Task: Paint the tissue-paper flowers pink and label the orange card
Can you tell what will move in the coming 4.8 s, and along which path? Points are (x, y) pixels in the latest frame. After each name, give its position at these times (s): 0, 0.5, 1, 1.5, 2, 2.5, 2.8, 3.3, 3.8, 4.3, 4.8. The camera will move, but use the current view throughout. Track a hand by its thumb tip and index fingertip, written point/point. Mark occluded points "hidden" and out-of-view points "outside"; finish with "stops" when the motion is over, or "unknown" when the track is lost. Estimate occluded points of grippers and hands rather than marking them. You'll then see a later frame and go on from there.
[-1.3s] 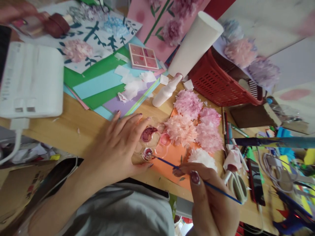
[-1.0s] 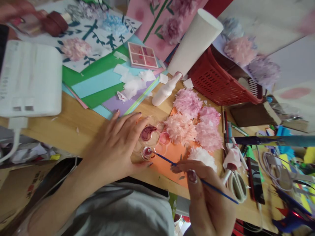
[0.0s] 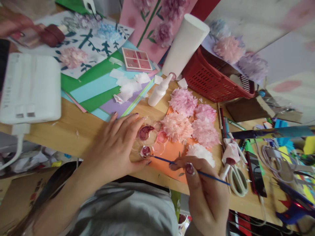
thin blue paintbrush: (188, 169) (187, 168) (183, 171) (185, 165) (183, 168) (183, 164) (185, 170) (181, 171) (186, 169) (185, 171) (185, 166)
left hand: (146, 152)/(144, 120) (145, 152)/(145, 121) (145, 153)/(146, 121) (147, 154)/(145, 121) (146, 154)/(145, 121) (146, 154)/(145, 122) (147, 154)/(144, 121) (146, 154)/(144, 121) (147, 154)/(144, 121) (151, 155)/(148, 119) (153, 155)/(147, 118)
right hand: (183, 168)/(172, 168) (184, 166)/(173, 166) (184, 166)/(171, 166) (182, 165)/(171, 163) (180, 166)/(170, 167) (176, 162)/(168, 160) (180, 168)/(172, 168) (174, 169)/(168, 171) (182, 167)/(172, 169) (165, 161)/(159, 163) (161, 156)/(160, 164)

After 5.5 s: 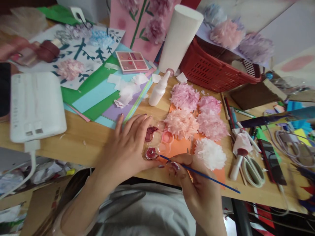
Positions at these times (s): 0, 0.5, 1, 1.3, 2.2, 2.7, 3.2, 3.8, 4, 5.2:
thin blue paintbrush: (197, 173) (200, 187) (204, 185) (209, 188) (204, 183) (207, 189) (204, 175) (188, 154) (184, 157) (168, 119)
left hand: (163, 158)/(152, 120) (164, 158)/(150, 120) (158, 161)/(150, 120) (157, 161)/(151, 121) (158, 161)/(151, 122) (157, 161)/(151, 122) (161, 159)/(151, 121) (161, 155)/(150, 121) (161, 157)/(150, 121) (158, 152)/(149, 123)
right hand: (176, 166)/(170, 166) (179, 174)/(170, 176) (184, 172)/(177, 177) (190, 174)/(179, 173) (188, 175)/(177, 172) (192, 179)/(180, 179) (180, 166)/(172, 168) (164, 152)/(160, 157) (162, 151)/(158, 158) (157, 113)/(163, 131)

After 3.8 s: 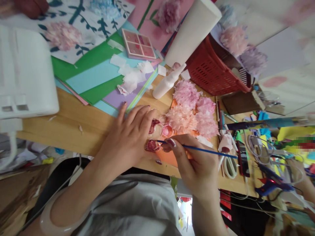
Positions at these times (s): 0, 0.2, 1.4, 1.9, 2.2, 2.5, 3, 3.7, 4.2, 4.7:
thin blue paintbrush: (195, 148) (191, 151) (177, 114) (187, 129) (192, 141) (193, 147) (198, 150) (191, 154) (192, 158) (196, 151)
left hand: (161, 148)/(155, 113) (162, 149)/(155, 113) (159, 145)/(154, 116) (153, 139)/(154, 112) (158, 146)/(156, 112) (160, 148)/(157, 113) stops
right hand: (171, 145)/(165, 149) (169, 144)/(164, 150) (167, 106)/(169, 125) (179, 125)/(171, 136) (178, 138)/(170, 146) (180, 141)/(171, 147) (180, 145)/(170, 150) (175, 146)/(167, 151) (177, 147)/(169, 153) (178, 147)/(169, 152)

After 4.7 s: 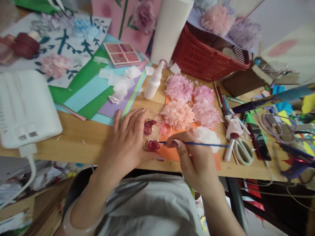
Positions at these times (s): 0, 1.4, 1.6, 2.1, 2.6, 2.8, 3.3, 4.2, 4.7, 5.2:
thin blue paintbrush: (191, 144) (191, 143) (187, 144) (187, 141) (192, 138) (188, 138) (189, 142) (182, 132) (193, 149) (189, 172)
left hand: (162, 148)/(149, 113) (166, 155)/(147, 113) (165, 152)/(148, 113) (163, 150)/(147, 113) (160, 149)/(148, 113) (159, 148)/(147, 113) (164, 149)/(147, 113) (156, 154)/(148, 113) (156, 153)/(148, 113) (155, 150)/(148, 113)
right hand: (173, 143)/(166, 149) (173, 138)/(166, 143) (171, 140)/(164, 145) (174, 138)/(167, 145) (178, 134)/(174, 146) (174, 136)/(169, 145) (175, 138)/(169, 145) (174, 129)/(174, 144) (176, 146)/(170, 150) (176, 162)/(168, 163)

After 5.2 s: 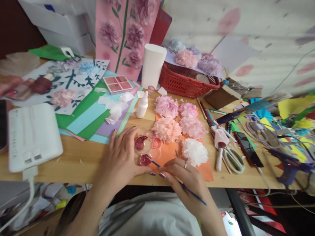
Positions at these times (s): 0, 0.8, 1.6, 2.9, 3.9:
right hand: (164, 173)/(158, 175) (165, 169)/(166, 174) (168, 172)/(168, 174) (165, 167)/(165, 173) (166, 168)/(163, 172)

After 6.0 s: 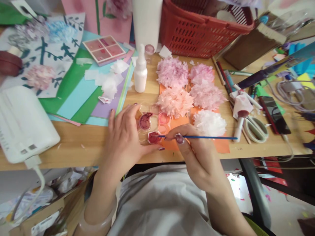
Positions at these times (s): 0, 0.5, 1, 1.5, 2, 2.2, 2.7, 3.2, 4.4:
thin blue paintbrush: (197, 137) (207, 138) (191, 132) (196, 137) (198, 139) (196, 138) (202, 138) (196, 129) (200, 131)
right hand: (182, 136)/(172, 140) (184, 139)/(174, 143) (174, 135)/(167, 140) (172, 136)/(169, 142) (177, 137)/(170, 141) (179, 138)/(172, 142) (181, 137)/(173, 138) (178, 129)/(178, 140) (181, 122)/(184, 140)

